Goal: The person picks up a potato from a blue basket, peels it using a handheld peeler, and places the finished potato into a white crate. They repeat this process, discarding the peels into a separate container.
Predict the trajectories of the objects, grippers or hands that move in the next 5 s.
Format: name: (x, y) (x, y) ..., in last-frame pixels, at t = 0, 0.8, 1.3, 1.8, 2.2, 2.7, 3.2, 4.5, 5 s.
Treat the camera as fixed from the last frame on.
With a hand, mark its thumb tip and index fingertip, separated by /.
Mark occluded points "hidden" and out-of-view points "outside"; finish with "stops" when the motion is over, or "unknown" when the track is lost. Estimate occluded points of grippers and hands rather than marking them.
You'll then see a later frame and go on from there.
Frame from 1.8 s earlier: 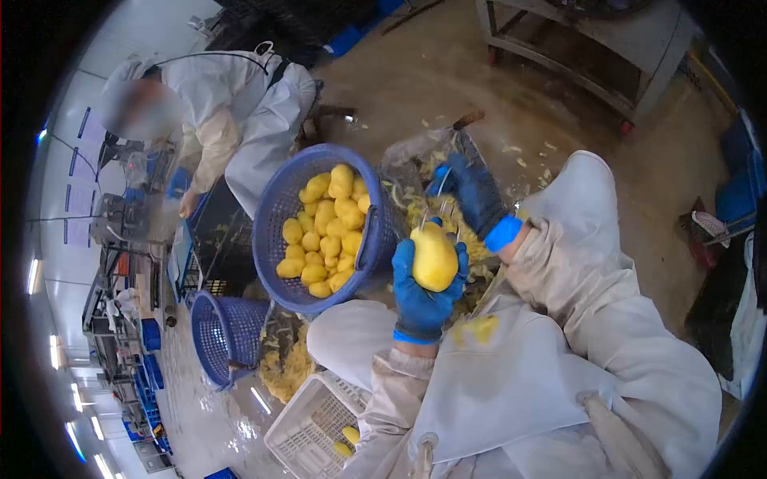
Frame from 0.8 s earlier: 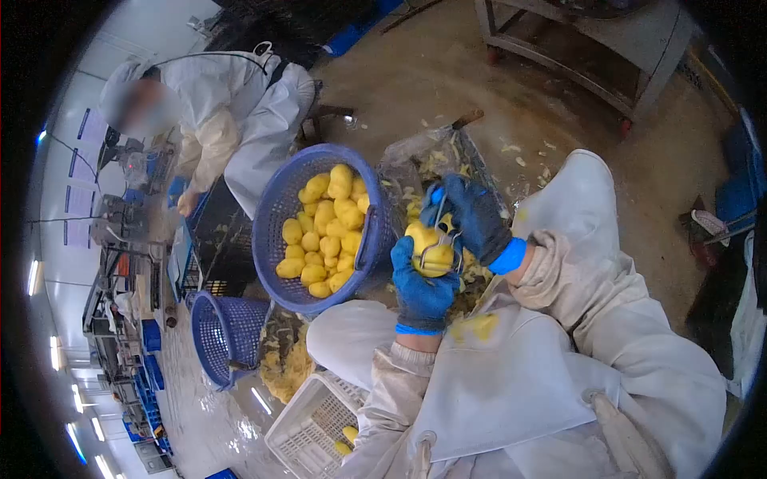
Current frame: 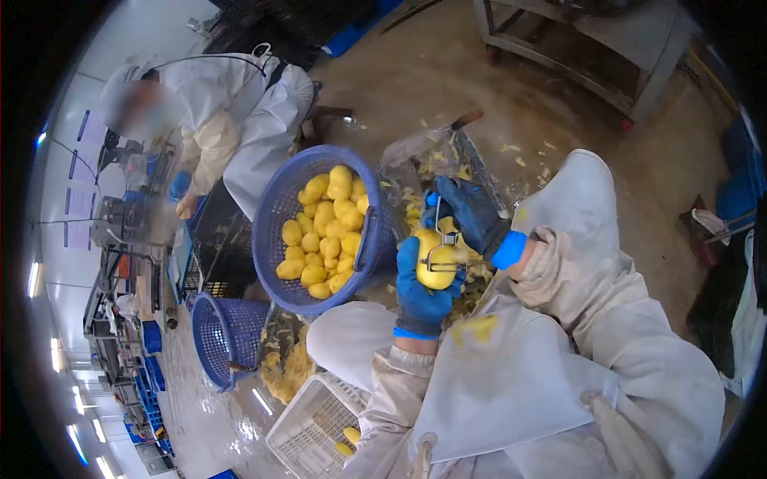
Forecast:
metal peeler with blue handle: (440, 234) (437, 207) (447, 194) (444, 206) (433, 237) (442, 205) (451, 187) (490, 182) (484, 219)
yellow potato: (435, 260) (440, 264) (437, 263) (436, 269) (431, 270) (432, 266) (431, 272) (354, 428) (354, 428)
left hand: (412, 245)/(437, 235) (413, 247)/(434, 235) (423, 256)/(421, 232) (410, 254)/(430, 239) (402, 254)/(433, 242) (404, 247)/(434, 236) (403, 249)/(435, 242) (305, 384)/(291, 381) (335, 295)/(328, 279)
right hand: (441, 179)/(431, 195) (450, 157)/(444, 168) (460, 146)/(453, 154) (455, 155)/(441, 171) (443, 174)/(432, 189) (452, 169)/(439, 182) (446, 160)/(442, 158) (488, 140)/(481, 150) (482, 183)/(471, 194)

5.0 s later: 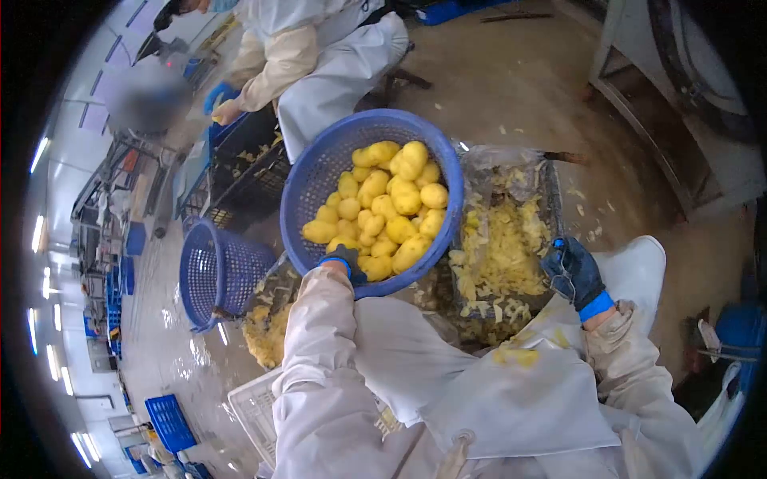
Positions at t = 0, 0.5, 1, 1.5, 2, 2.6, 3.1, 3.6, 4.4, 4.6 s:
metal peeler with blue handle: (561, 271) (566, 249) (535, 245) (571, 218) (582, 233) (564, 239) (537, 299) (548, 276) (540, 290) (566, 241)
long yellow potato: (359, 259) (374, 243) (512, 295) (518, 306) (516, 303) (515, 312) (515, 300) (511, 302) (527, 307) (524, 311)
left hand: (362, 277)/(357, 256) (364, 243)/(378, 215) (496, 284)/(533, 279) (508, 293)/(537, 288) (507, 289)/(533, 281) (507, 293)/(534, 290) (508, 288)/(535, 286) (507, 292)/(530, 284) (518, 294)/(535, 285) (517, 295)/(542, 289)
right hand: (572, 236)/(559, 242) (586, 218)/(574, 214) (563, 203)/(548, 204) (581, 200)/(569, 206) (596, 209)/(577, 214) (585, 213)/(568, 213) (569, 252)/(548, 259) (575, 246)/(553, 253) (553, 241)/(539, 257) (580, 218)/(565, 217)

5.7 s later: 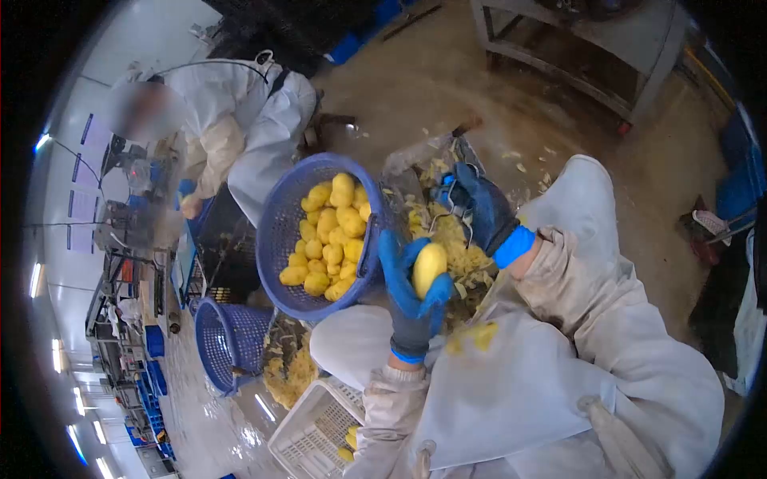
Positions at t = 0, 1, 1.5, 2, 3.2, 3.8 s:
metal peeler with blue handle: (449, 210) (469, 182) (440, 247) (450, 213) (441, 237) (439, 223)
left hand: (447, 275)/(391, 235) (411, 256)/(441, 243) (417, 249)/(432, 239) (414, 247)/(432, 239) (417, 254)/(436, 240) (410, 247)/(443, 237)
right hand: (456, 169)/(441, 182) (472, 154)/(459, 165) (460, 180)/(443, 194) (466, 172)/(450, 186) (446, 183)/(437, 189) (449, 172)/(439, 182)

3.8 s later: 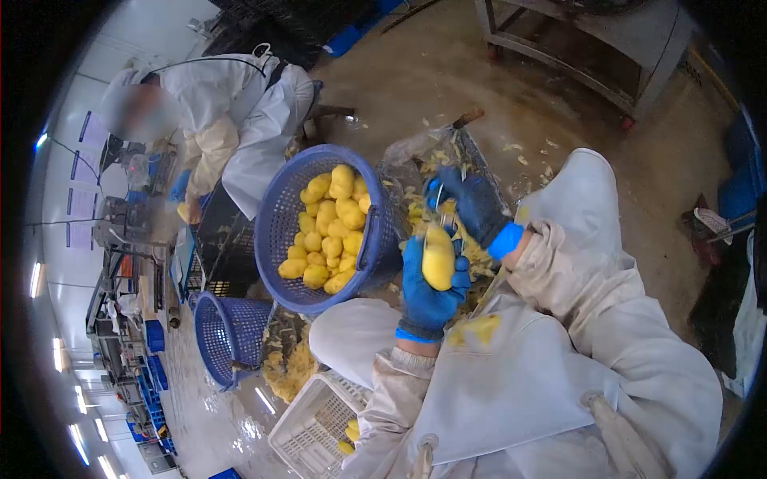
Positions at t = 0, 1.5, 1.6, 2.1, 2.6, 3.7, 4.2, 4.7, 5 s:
metal peeler with blue handle: (440, 216) (493, 180) (488, 180) (471, 180) (488, 165) (459, 177) (455, 186) (454, 201) (448, 204)
long yellow potato: (437, 257) hidden (300, 388) hidden hidden hidden hidden hidden hidden
yellow potato with dark spots: hidden (330, 282) (330, 282) (320, 264) (308, 241) (425, 263) (436, 268) (442, 263) (445, 261)
left hand: (410, 240)/(444, 230) (279, 365)/(271, 361) (279, 360)/(268, 355) (352, 287)/(345, 277) (309, 242)/(319, 232) (400, 242)/(429, 232) (407, 252)/(433, 237) (435, 261)/(435, 236) (457, 266)/(434, 235)
right hand: (451, 164)/(440, 173) (482, 138)/(480, 150) (479, 139)/(477, 153) (460, 146)/(462, 158) (481, 134)/(471, 142) (467, 144)/(455, 153) (459, 152)/(446, 163) (461, 168)/(456, 175) (460, 160)/(449, 174)

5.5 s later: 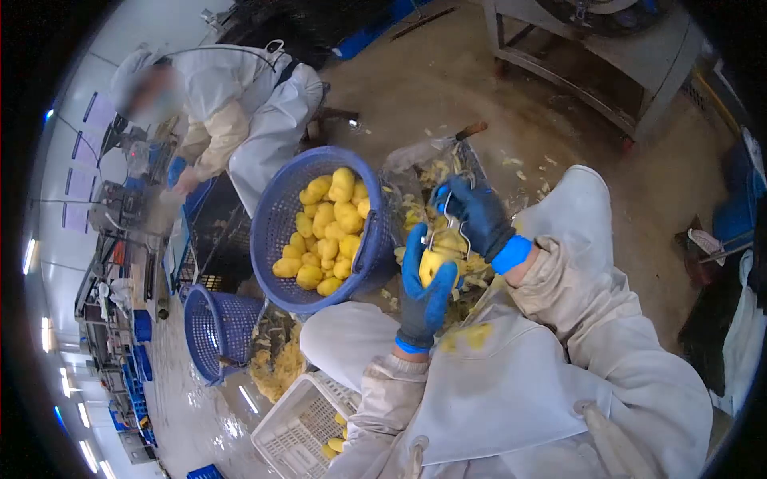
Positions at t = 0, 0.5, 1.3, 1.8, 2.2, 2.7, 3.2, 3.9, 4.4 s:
metal peeler with blue handle: (447, 224) (444, 238) (436, 226) (433, 223) (456, 203) (449, 224) (460, 210) (446, 239) (445, 219)
left hand: (449, 268)/(422, 235) (453, 280)/(401, 233) (451, 277)/(394, 235) (405, 257)/(427, 242) (410, 252)/(440, 242) (417, 248)/(448, 240) (411, 244)/(447, 236) (421, 249)/(446, 244) (415, 251)/(438, 240)
right hand: (462, 171)/(452, 180) (453, 183)/(442, 197) (450, 176)/(440, 191) (458, 170)/(442, 181) (466, 169)/(451, 182) (468, 178)/(452, 190) (476, 175)/(461, 185) (459, 186)/(450, 190) (468, 173)/(453, 178)

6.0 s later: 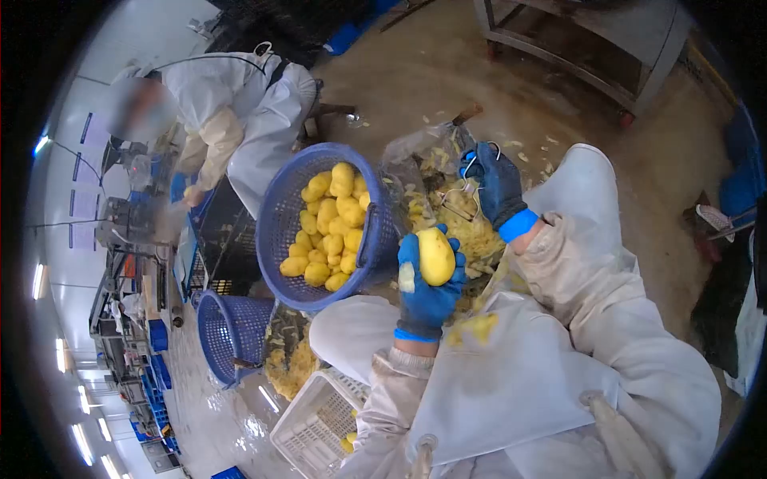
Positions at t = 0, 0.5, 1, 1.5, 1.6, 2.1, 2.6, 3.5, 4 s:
metal peeler with blue handle: (465, 183) (452, 197) (442, 228) (435, 224) (445, 201) (445, 206) (462, 178) (445, 200) (448, 196)
yellow potato with dark spots: (435, 256) (442, 253) (442, 256) (432, 256) (435, 258) (437, 258) (428, 250) (428, 257) (417, 256)
left hand: (410, 239)/(436, 232) (411, 240)/(440, 229) (439, 247)/(438, 224) (405, 241)/(441, 227) (411, 238)/(450, 229) (437, 256)/(441, 236) (402, 239)/(418, 229) (403, 246)/(425, 231) (418, 254)/(427, 229)
right hand: (467, 156)/(453, 164) (467, 156)/(454, 168) (447, 171)/(433, 188) (444, 182)/(432, 193) (456, 164)/(441, 177) (457, 162)/(445, 168) (469, 140)/(454, 151) (453, 168)/(442, 165) (475, 153)/(452, 165)

